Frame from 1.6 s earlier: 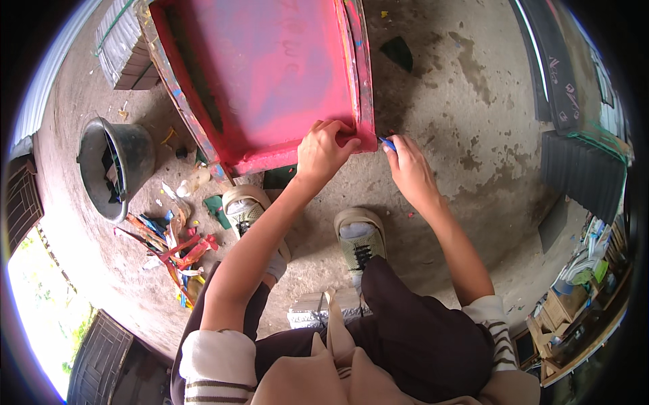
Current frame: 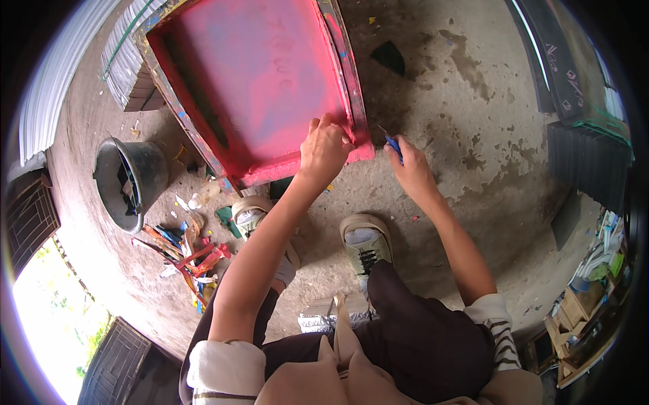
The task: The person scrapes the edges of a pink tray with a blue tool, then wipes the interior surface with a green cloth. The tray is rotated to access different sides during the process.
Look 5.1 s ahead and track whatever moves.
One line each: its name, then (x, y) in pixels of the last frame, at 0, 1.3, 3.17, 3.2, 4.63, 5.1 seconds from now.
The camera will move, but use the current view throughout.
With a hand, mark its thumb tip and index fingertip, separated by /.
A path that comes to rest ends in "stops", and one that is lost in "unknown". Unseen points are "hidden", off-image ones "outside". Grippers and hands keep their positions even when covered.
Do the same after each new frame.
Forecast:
pink wooden screen-printing tray: (259, 81) (259, 81) (221, 58) (206, 50) (260, 63) (262, 75)
blue utility knife: (394, 148) (341, 137) hidden hidden (214, 245) (214, 245)
left hand: (349, 147)/(343, 144) (166, 248)/(148, 232) (156, 136)/(166, 134) (141, 138)/(153, 134) (212, 120)/(199, 112) (224, 117)/(207, 117)
right hand: (386, 147)/(394, 149) (294, 128)/(297, 129) (364, 42)/(380, 22) (377, 28)/(394, 5) (360, 20)/(362, 23) (336, 34)/(341, 35)

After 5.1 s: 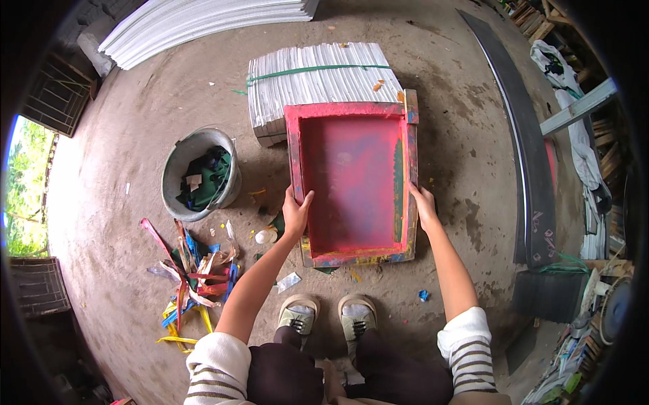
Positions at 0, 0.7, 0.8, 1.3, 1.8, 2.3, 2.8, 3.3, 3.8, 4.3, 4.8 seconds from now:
blue utility knife: (232, 277) (232, 277) (232, 277) (232, 277) (232, 277) (232, 277) (232, 277) (232, 277) (237, 285) (218, 246) (366, 325)
large green cloth: (208, 177) (208, 177) (208, 177) (208, 177) (208, 177) (210, 189) (136, 228) (154, 304) (186, 308) (165, 285) (222, 360)
left hand: (313, 193)/(296, 183) (223, 231)/(217, 210) (213, 230)/(207, 212) (209, 224)/(189, 205) (231, 219)/(216, 213) (230, 219)/(216, 212) (163, 219)/(149, 207) (159, 286)/(164, 284) (193, 297)/(198, 296) (181, 257)/(189, 256) (252, 279)/(248, 262)
right hand: (409, 182)/(407, 182) (371, 203)/(371, 196) (360, 234)/(360, 220) (239, 196)/(241, 190) (232, 179)/(237, 163) (238, 184)/(232, 181) (161, 175)/(158, 172) (190, 252)/(182, 243) (242, 267)/(239, 266) (250, 215)/(224, 213) (424, 283)/(401, 253)

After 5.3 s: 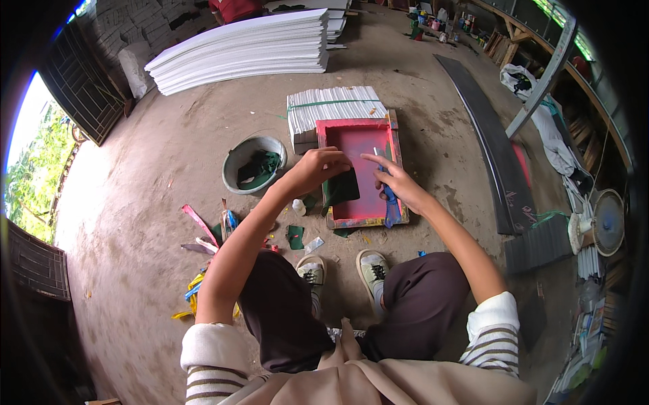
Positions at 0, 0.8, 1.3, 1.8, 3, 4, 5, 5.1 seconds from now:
blue utility knife: (388, 192) (380, 169) (383, 167) (367, 171) (364, 179) (394, 162) (378, 165) (375, 169)
large green cloth: (341, 187) (334, 209) (319, 191) (319, 194) (340, 187) (357, 197) (342, 175) (335, 180)
left hand: (345, 168)/(349, 165) (347, 186)/(351, 169) (337, 171)/(345, 158) (342, 169)/(350, 151) (342, 170)/(351, 158) (376, 188)/(373, 162) (355, 169)/(364, 151) (353, 164)/(361, 146)
right hand: (369, 176)/(365, 158) (368, 184)/(365, 171) (385, 177)/(378, 158) (376, 179)/(381, 172) (378, 194)/(378, 186) (374, 171)/(384, 161) (386, 173)/(389, 167) (387, 177)/(389, 173)

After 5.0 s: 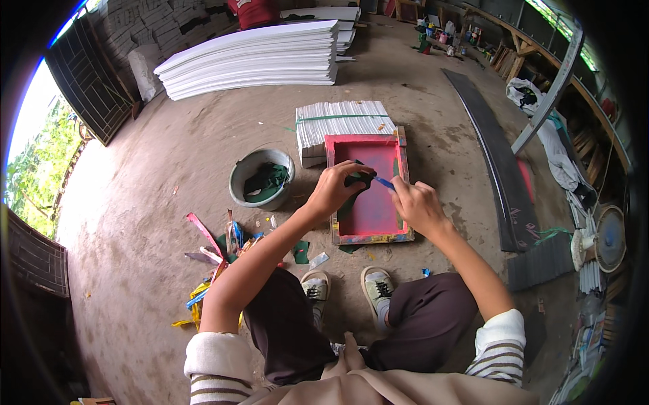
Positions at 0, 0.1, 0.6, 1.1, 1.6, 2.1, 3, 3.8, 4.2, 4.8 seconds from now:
blue utility knife: (386, 184) (383, 189) (374, 185) (374, 188) (363, 202) (346, 237) (322, 231) stops
large green cloth: (350, 194) (343, 199) (350, 188) (359, 196) (257, 173) (267, 184) stops
small dark green cloth piece: hidden hidden hidden hidden (250, 148) (284, 199) (341, 227) (380, 199) (392, 212) (368, 208)
small white plastic bottle: hidden hidden hidden hidden (303, 223) (303, 223) (304, 222) (320, 187) (368, 202) (359, 214)
left hand: (363, 187)/(372, 170) (361, 183)/(370, 165) (362, 182)/(370, 166) (358, 193)/(369, 179) (253, 153)/(249, 142) (289, 210)/(287, 203) (313, 232)/(300, 214) (330, 197)/(316, 193) (371, 206)/(370, 203) (363, 220)/(354, 215)
right hand: (394, 192)/(397, 187) (394, 197)/(397, 193) (392, 195)/(391, 188) (380, 196)/(381, 191) (368, 208)/(374, 205) (341, 230)/(347, 224) (335, 220)/(336, 219) (377, 203)/(381, 196) (389, 204)/(395, 204) (371, 204)/(368, 205)

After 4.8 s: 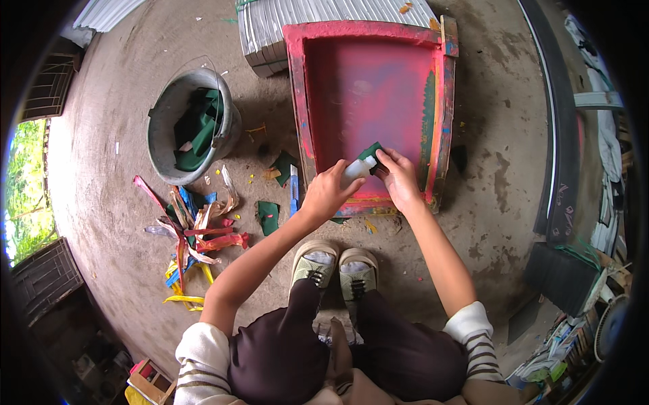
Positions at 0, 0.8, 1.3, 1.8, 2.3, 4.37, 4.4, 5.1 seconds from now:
small dark green cloth piece: (372, 156) (365, 153) (345, 155) (354, 132) (387, 84) (405, 50) (387, 60) (363, 95)
small white plastic bottle: (357, 170) (346, 163) (270, 179) stops
left hand: (362, 181)/(349, 167) (348, 174)/(337, 161) (279, 179)/(268, 167) (283, 178)/(267, 163) (323, 135)/(291, 124) (312, 114)/(296, 107) (312, 116)/(296, 109) (313, 111)/(297, 105)
right hand: (379, 152)/(373, 149) (375, 152)/(366, 144) (346, 179)/(337, 153) (359, 158)/(348, 137) (376, 112)/(380, 81) (366, 108)/(356, 87) (361, 110)/(353, 88) (361, 122)/(355, 101)

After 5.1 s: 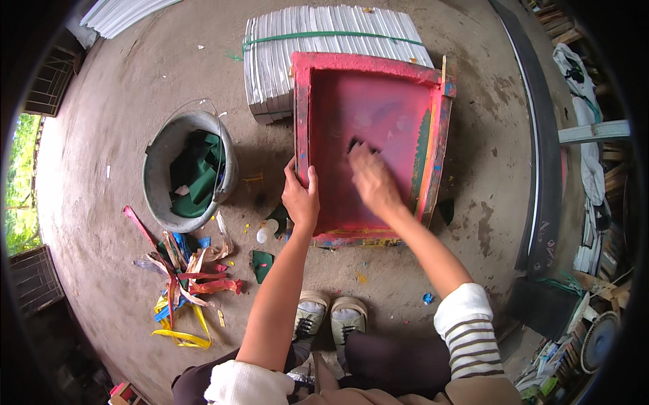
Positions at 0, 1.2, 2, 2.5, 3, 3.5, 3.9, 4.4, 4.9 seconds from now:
small dark green cloth piece: (360, 150) (356, 112) (409, 102) (358, 147) (403, 103) (357, 166) (328, 179) (343, 148) (339, 116)
right hand: (357, 177)/(352, 156) (354, 138)/(348, 119) (385, 119)/(405, 99) (354, 170)/(352, 148) (388, 125)/(397, 102) (360, 184)/(350, 165) (338, 199)/(323, 183) (353, 173)/(342, 156) (337, 149)/(334, 125)

